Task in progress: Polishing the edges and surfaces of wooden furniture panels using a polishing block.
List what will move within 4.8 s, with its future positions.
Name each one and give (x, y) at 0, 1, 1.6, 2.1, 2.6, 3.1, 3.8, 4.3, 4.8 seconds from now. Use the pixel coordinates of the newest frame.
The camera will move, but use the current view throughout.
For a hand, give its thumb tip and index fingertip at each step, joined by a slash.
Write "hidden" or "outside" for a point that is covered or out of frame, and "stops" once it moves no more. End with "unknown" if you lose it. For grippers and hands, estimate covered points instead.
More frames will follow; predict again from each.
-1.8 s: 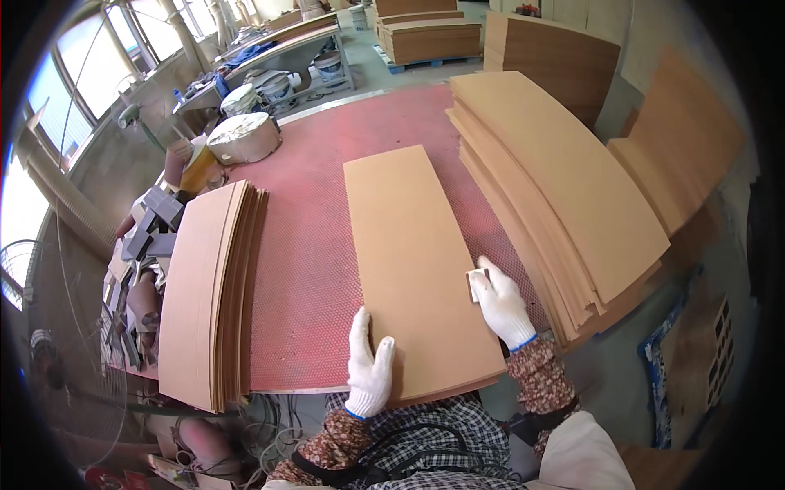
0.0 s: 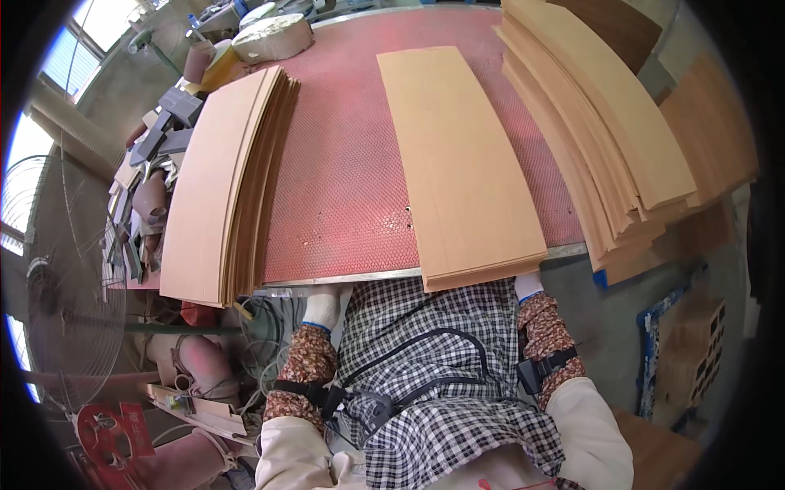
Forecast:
small white polishing block: hidden hidden hidden hidden (540, 307) (557, 265) (537, 272) (499, 137) hidden
left hand: (342, 280)/(340, 271) (291, 314)/(299, 321) (270, 314)/(277, 316) (325, 303)/(320, 295) (347, 276)/(338, 271) (425, 157)/(391, 143) (430, 190)/(401, 156) (434, 208)/(415, 173) (444, 213)/(427, 180)
right hand: (511, 273)/(511, 269) (506, 279)/(506, 279) (510, 277)/(511, 279) (522, 282)/(522, 283) (545, 295)/(542, 303) (549, 267)/(550, 265) (532, 272)/(543, 280) (494, 141)/(505, 148) (455, 53)/(464, 59)

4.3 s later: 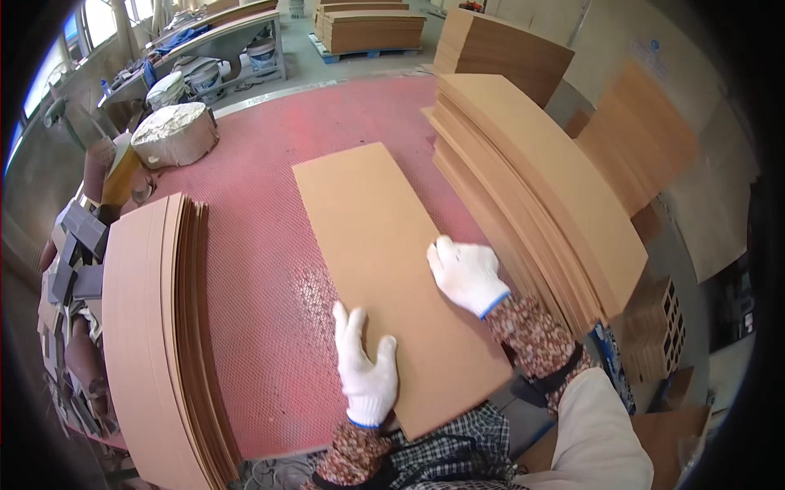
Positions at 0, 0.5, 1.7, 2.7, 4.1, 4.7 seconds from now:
small white polishing block: (435, 245) hidden (501, 396) (381, 179) (491, 391) (455, 366)
left hand: (383, 344)/(355, 313) (397, 352)/(371, 322) (377, 329)/(342, 299) (390, 350)/(362, 318) (384, 330)/(354, 301) (383, 333)/(358, 304)
right hand: (431, 252)/(443, 255) (371, 141)/(380, 144) (496, 400)/(510, 403) (379, 185)/(390, 187) (485, 395)/(498, 401) (452, 368)/(467, 376)

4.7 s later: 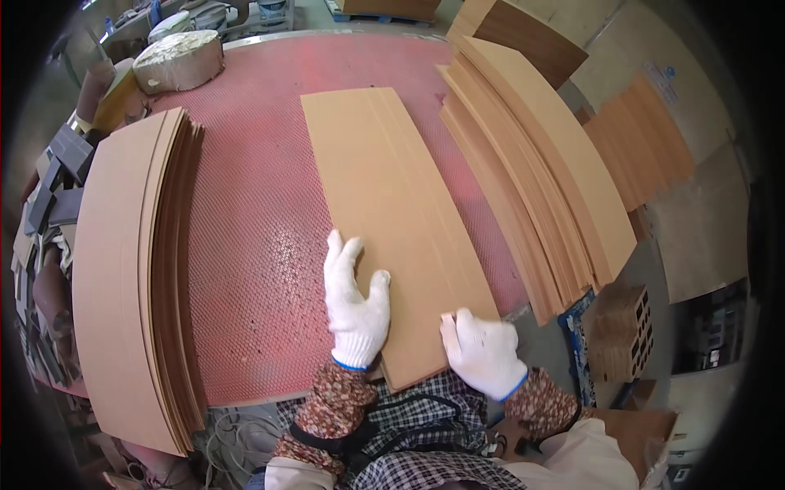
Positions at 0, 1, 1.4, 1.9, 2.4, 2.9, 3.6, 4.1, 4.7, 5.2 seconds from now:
small white polishing block: (448, 320) (361, 91) (416, 212) (465, 361) (437, 340) (356, 115) (367, 127) (441, 330) (434, 372) (366, 172)
left hand: (376, 277)/(355, 242) (392, 293)/(367, 257) (385, 277)/(362, 241) (376, 271)/(354, 237) (372, 274)/(355, 240) (387, 288)/(367, 253) (388, 283)/(368, 248) (374, 273)/(356, 239) (366, 270)/(355, 239) (372, 280)/(364, 249)
right hand: (445, 322)/(459, 332) (360, 94)/(366, 98) (412, 215)/(426, 223) (459, 364)/(472, 372) (432, 345)/(447, 352) (356, 120)/(364, 121) (366, 133)/(376, 139) (434, 337)/(450, 344) (429, 377)/(445, 386) (361, 178)/(375, 184)

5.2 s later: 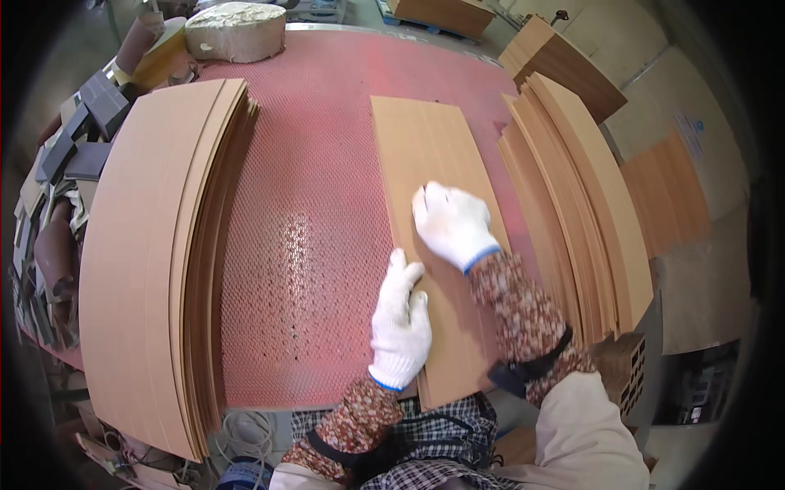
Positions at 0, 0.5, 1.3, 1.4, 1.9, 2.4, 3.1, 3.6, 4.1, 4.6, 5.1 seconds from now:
small white polishing block: (423, 190) (431, 233) (442, 308) (450, 349) (515, 412) (498, 431) (482, 449) (493, 418) hidden hidden hidden
left hand: (416, 298)/(415, 267) (424, 310)/(419, 276) (410, 289)/(405, 259) (413, 288)/(408, 258) (383, 273)/(374, 241) (370, 272)/(361, 242) (372, 273)/(362, 242) (372, 276)/(360, 244) (419, 326)/(415, 296) outside outside
right hand: (419, 196)/(429, 203) (392, 93)/(401, 96) (439, 317)/(451, 323) (444, 354)/(458, 363) (513, 426)/(516, 420) (494, 440)/(495, 439) (484, 452)/(477, 450) (498, 421)/(486, 426) outside unknown

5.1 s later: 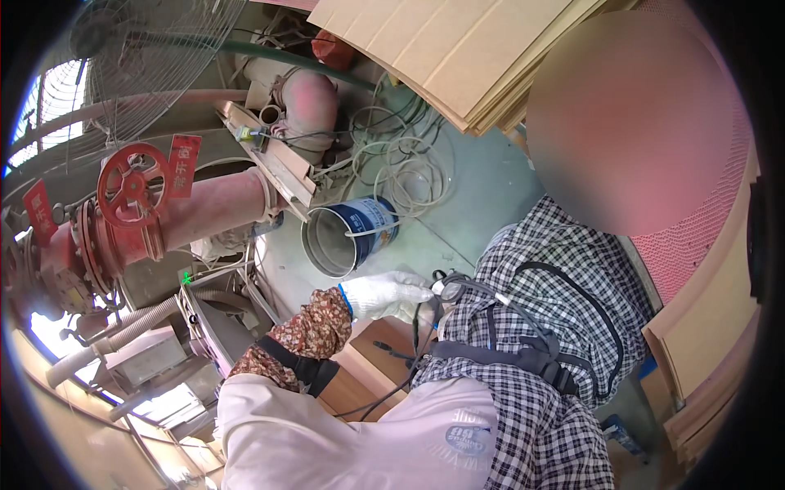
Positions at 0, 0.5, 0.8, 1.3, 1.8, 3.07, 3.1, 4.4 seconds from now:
small white polishing block: hidden hidden hidden hidden hidden (606, 401) (610, 406) (688, 338)
left hand: (427, 295)/(434, 293) (397, 276)/(419, 277) (387, 249)/(415, 263) (396, 270)/(408, 286) (416, 317)/(420, 322) (416, 256)/(401, 254) (415, 253)/(400, 247) (678, 224)/(664, 204)

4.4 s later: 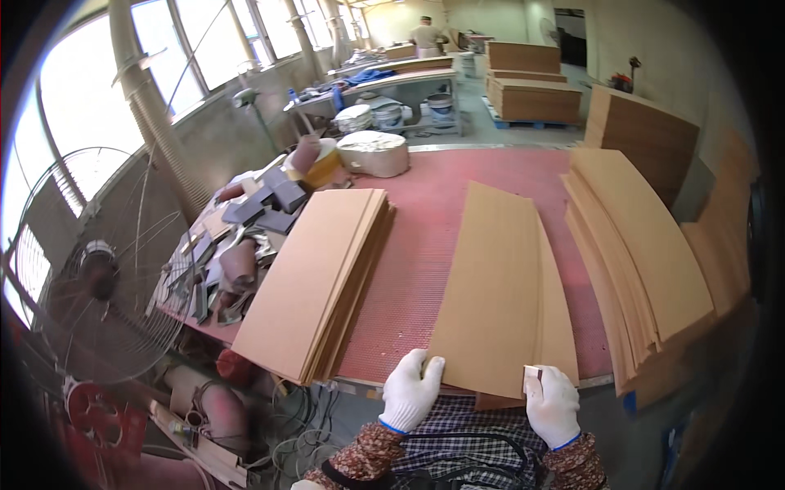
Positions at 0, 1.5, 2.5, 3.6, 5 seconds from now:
small white polishing block: (532, 377) (305, 351) (475, 345) (559, 366) (575, 421)
thin tan wooden panel: (493, 288) (302, 273) (313, 275) stops
thin tan wooden panel: (554, 312) (554, 312) (554, 312) (509, 299) (528, 317)
left hand: (437, 358)/(430, 358) (242, 319)/(241, 315) (398, 377)/(381, 331) (473, 384)/(450, 344) (497, 318)/(480, 284)
right hand: (527, 379)/(533, 375) (311, 370)/(312, 361) (472, 347)/(484, 333) (569, 357)/(560, 346) (572, 416)/(577, 419)

